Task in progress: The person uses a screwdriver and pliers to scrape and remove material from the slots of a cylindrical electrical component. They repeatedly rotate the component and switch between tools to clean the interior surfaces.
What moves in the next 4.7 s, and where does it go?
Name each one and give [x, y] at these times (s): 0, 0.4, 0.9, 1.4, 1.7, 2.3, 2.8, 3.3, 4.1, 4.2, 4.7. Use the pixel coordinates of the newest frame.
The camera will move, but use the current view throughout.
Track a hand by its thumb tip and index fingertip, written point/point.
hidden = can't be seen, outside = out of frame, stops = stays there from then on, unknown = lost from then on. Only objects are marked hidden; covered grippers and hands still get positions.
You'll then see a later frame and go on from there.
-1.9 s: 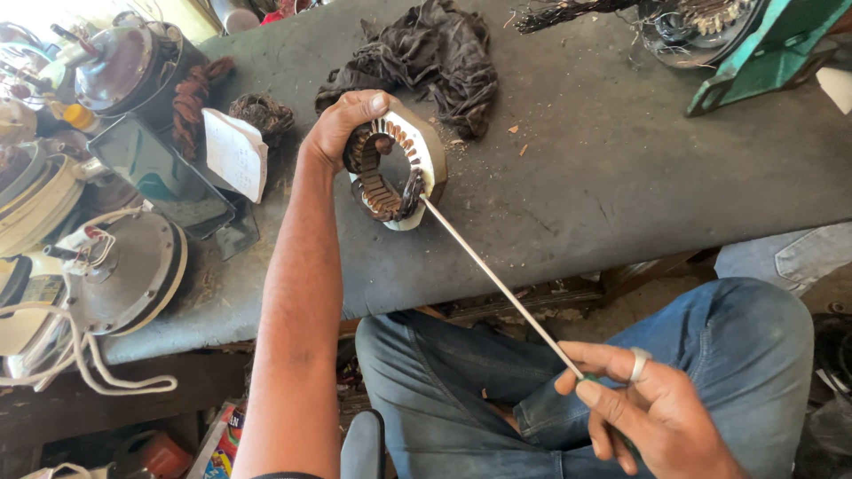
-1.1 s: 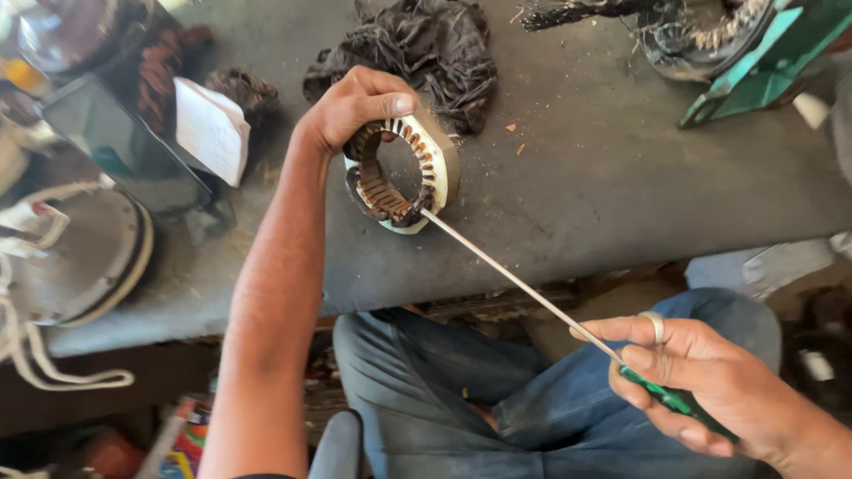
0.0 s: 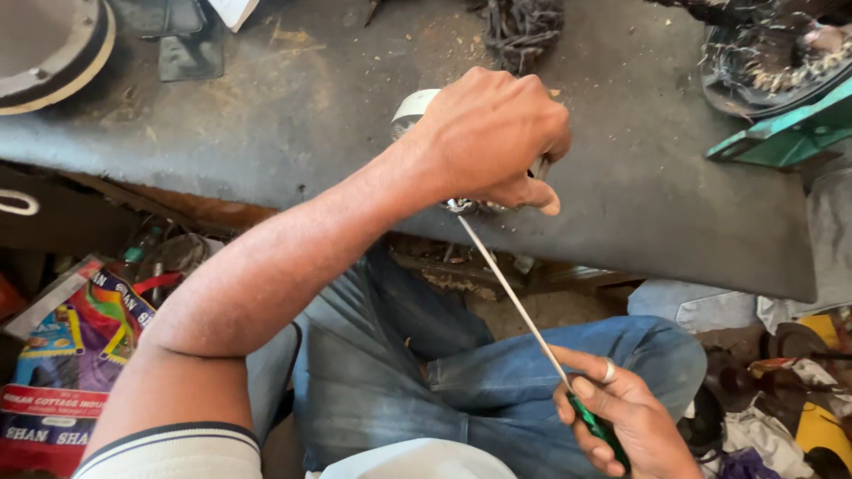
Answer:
ring-shaped metal motor stator: [466, 149] [473, 157] [456, 132] [451, 151] [461, 141] [463, 141] [475, 142] [476, 144] [462, 133] stops
long green-handled screwdriver: [543, 346] [525, 347] [493, 280] [473, 317] [475, 315] [443, 287] [476, 271] [466, 268] [605, 298] [647, 251] [618, 175]
left hand: [541, 209]/[524, 159] [539, 203]/[531, 149] [543, 114]/[513, 74] [567, 144]/[548, 90] [551, 119]/[514, 81] [534, 105]/[486, 85] [548, 119]/[506, 89] [553, 119]/[507, 92] [551, 105]/[510, 80] [553, 107]/[498, 82] [554, 91]/[502, 84]
right hand: [577, 375]/[553, 357] [551, 394]/[535, 358] [511, 329]/[497, 298] [481, 347]/[467, 317] [492, 349]/[471, 322] [449, 326]/[431, 303] [489, 312]/[479, 286] [478, 309]/[458, 295] [627, 361]/[632, 335] [666, 313]/[668, 290] [483, 220]/[479, 200]

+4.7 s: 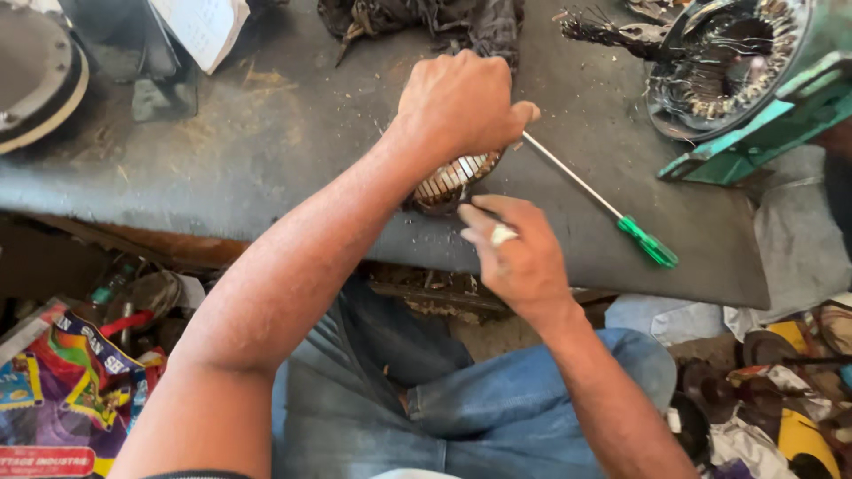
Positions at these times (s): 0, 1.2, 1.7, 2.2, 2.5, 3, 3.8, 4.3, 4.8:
ring-shaped metal motor stator: [453, 160] hidden hidden [454, 151] [442, 131] stops
right hand: [475, 235]/[471, 216] [556, 216]/[543, 200] [496, 282]/[488, 278] [467, 323]/[458, 311] [438, 315]/[437, 296] [582, 239]/[585, 228] [662, 52]/[653, 28] [665, 55]/[648, 37] unknown

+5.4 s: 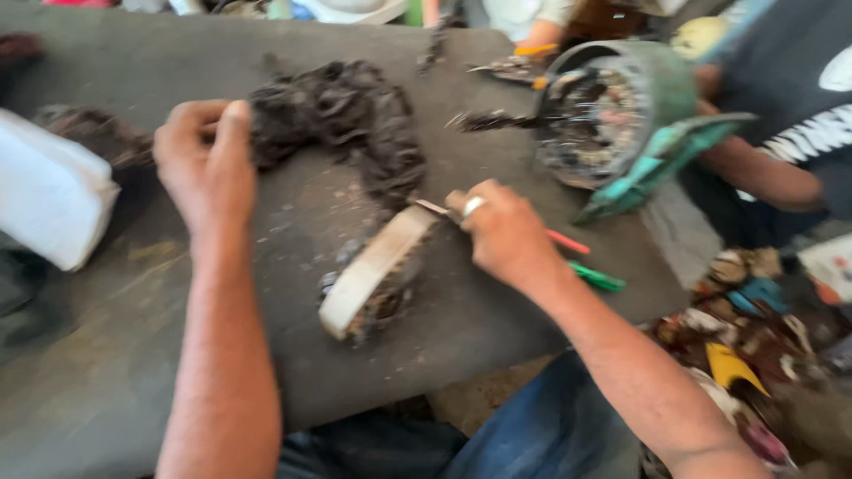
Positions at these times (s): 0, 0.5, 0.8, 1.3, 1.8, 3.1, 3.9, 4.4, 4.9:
ring-shaped metal motor stator: [378, 273] [378, 273] [378, 273] [378, 273] [378, 273] [393, 269] [367, 236] [366, 240] [397, 271]
red-handled pliers: [526, 232] [524, 231] [524, 231] [524, 231] [524, 231] [490, 411] [473, 324] [519, 314] [516, 311]
dark crumpled rag: [343, 120] [333, 102] [329, 82] [342, 124] [317, 126] stops
left hand: [244, 109]/[242, 116] [294, 142]/[271, 110] [295, 143]/[282, 119] [321, 125]/[297, 119] [433, 255]/[446, 194] [432, 280]/[449, 230] [381, 190]/[403, 168] [385, 199]/[406, 179] [427, 275]/[454, 236]
right hand: [482, 225]/[456, 196] [392, 75]/[384, 61] [393, 54]/[386, 20] [481, 232]/[487, 214] [493, 261]/[503, 240] [501, 410]/[477, 384] [499, 336]/[505, 309] [517, 364]/[528, 358] [520, 353]/[530, 333]

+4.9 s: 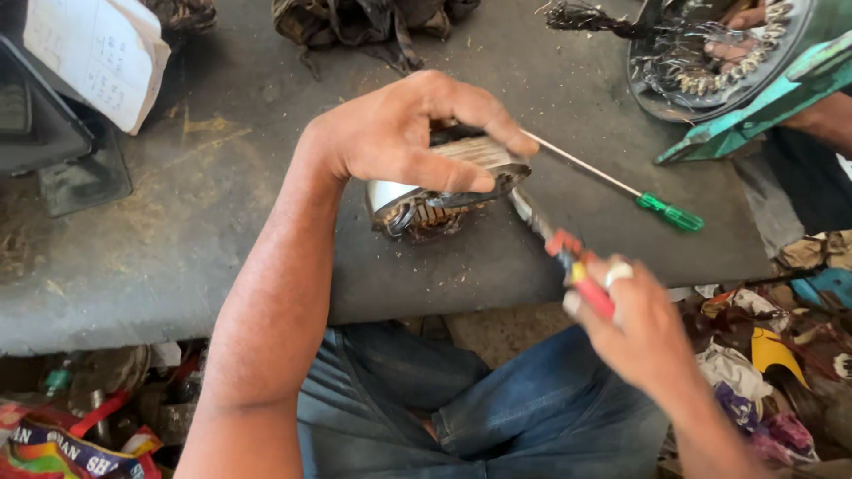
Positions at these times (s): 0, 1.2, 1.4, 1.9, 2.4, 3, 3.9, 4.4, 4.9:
ring-shaped metal motor stator: [445, 180] [451, 207] [451, 207] [451, 207] [451, 207] [451, 207] [451, 207] [451, 207] [435, 167]
long green-handled screwdriver: [606, 177] [682, 391] [667, 412] [710, 415] [707, 387] [704, 382] [686, 374] [625, 334] [534, 298]
red-handled pliers: [566, 253] [570, 247] [570, 247] [566, 251] [766, 365] [763, 365] [675, 248] [663, 234] [663, 234]
left hand: [478, 186]/[514, 147] [537, 313]/[580, 242] [648, 378]/[691, 333] [674, 385]/[706, 334] [671, 360]/[701, 316] [671, 360]/[692, 328] [662, 361]/[668, 323] [546, 174]/[495, 116] [499, 129]/[461, 95]
right hand: [563, 300]/[577, 280] [654, 368]/[668, 343] [658, 367]/[679, 334] [582, 295]/[578, 236] [685, 360]/[716, 338] [687, 368]/[720, 352] [684, 288]/[708, 241] [634, 347]/[634, 310] [564, 345]/[561, 316]

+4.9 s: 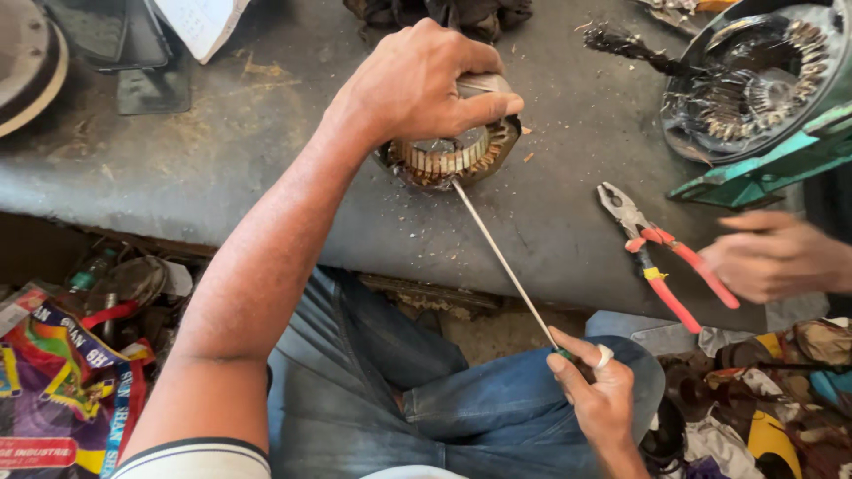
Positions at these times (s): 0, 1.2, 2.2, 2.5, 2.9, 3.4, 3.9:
ring-shaped metal motor stator: [449, 133] [434, 120] [507, 197] [496, 166] [438, 137] [425, 132] [421, 141]
long green-handled screwdriver: [524, 295] [490, 289] [509, 344] [491, 314] [504, 306] [601, 204] [601, 220]
left hand: [512, 105]/[487, 72] [502, 62]/[478, 59] [551, 199]/[547, 149] [534, 195]/[525, 136] [494, 138]/[460, 88] [476, 133]/[430, 143] [475, 136]/[447, 149]
right hand: [548, 357]/[552, 328] [509, 349]/[516, 327] [518, 358]/[481, 326] [495, 364]/[473, 331] [522, 382]/[516, 351] [580, 245]/[599, 215] [439, 194]/[443, 166]

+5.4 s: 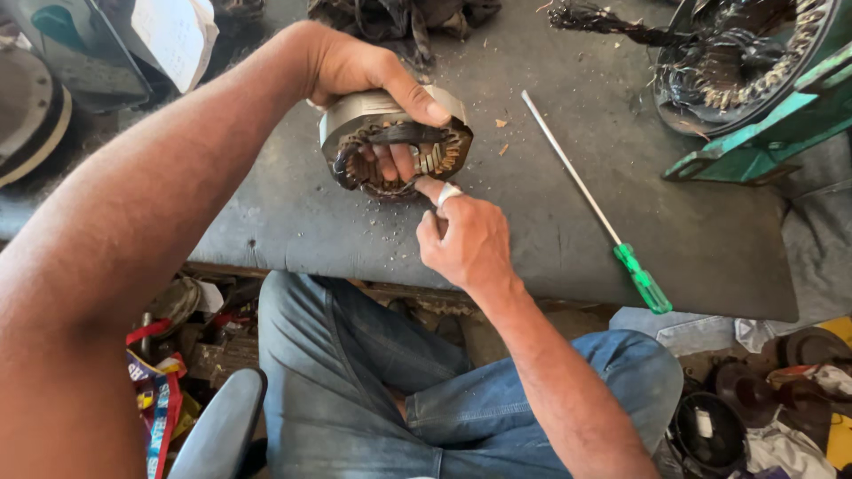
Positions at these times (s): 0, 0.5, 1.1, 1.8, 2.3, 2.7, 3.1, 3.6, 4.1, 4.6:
left hand: [439, 119]/[425, 159] [432, 111]/[412, 149] [429, 110]/[419, 147] [429, 110]/[425, 141] [427, 124]/[415, 154] [441, 88]/[433, 123] [452, 78]/[436, 128] [455, 81]/[430, 134] [448, 85]/[423, 136] [448, 92]/[426, 148]
right hand: [430, 213]/[422, 182] [415, 237]/[417, 182] [434, 223]/[421, 181] [431, 220]/[411, 182] [427, 207]/[415, 185] [401, 179]/[393, 135] [411, 165]/[408, 115] [426, 192]/[440, 157] [409, 230]/[412, 187] [420, 244]/[405, 201]

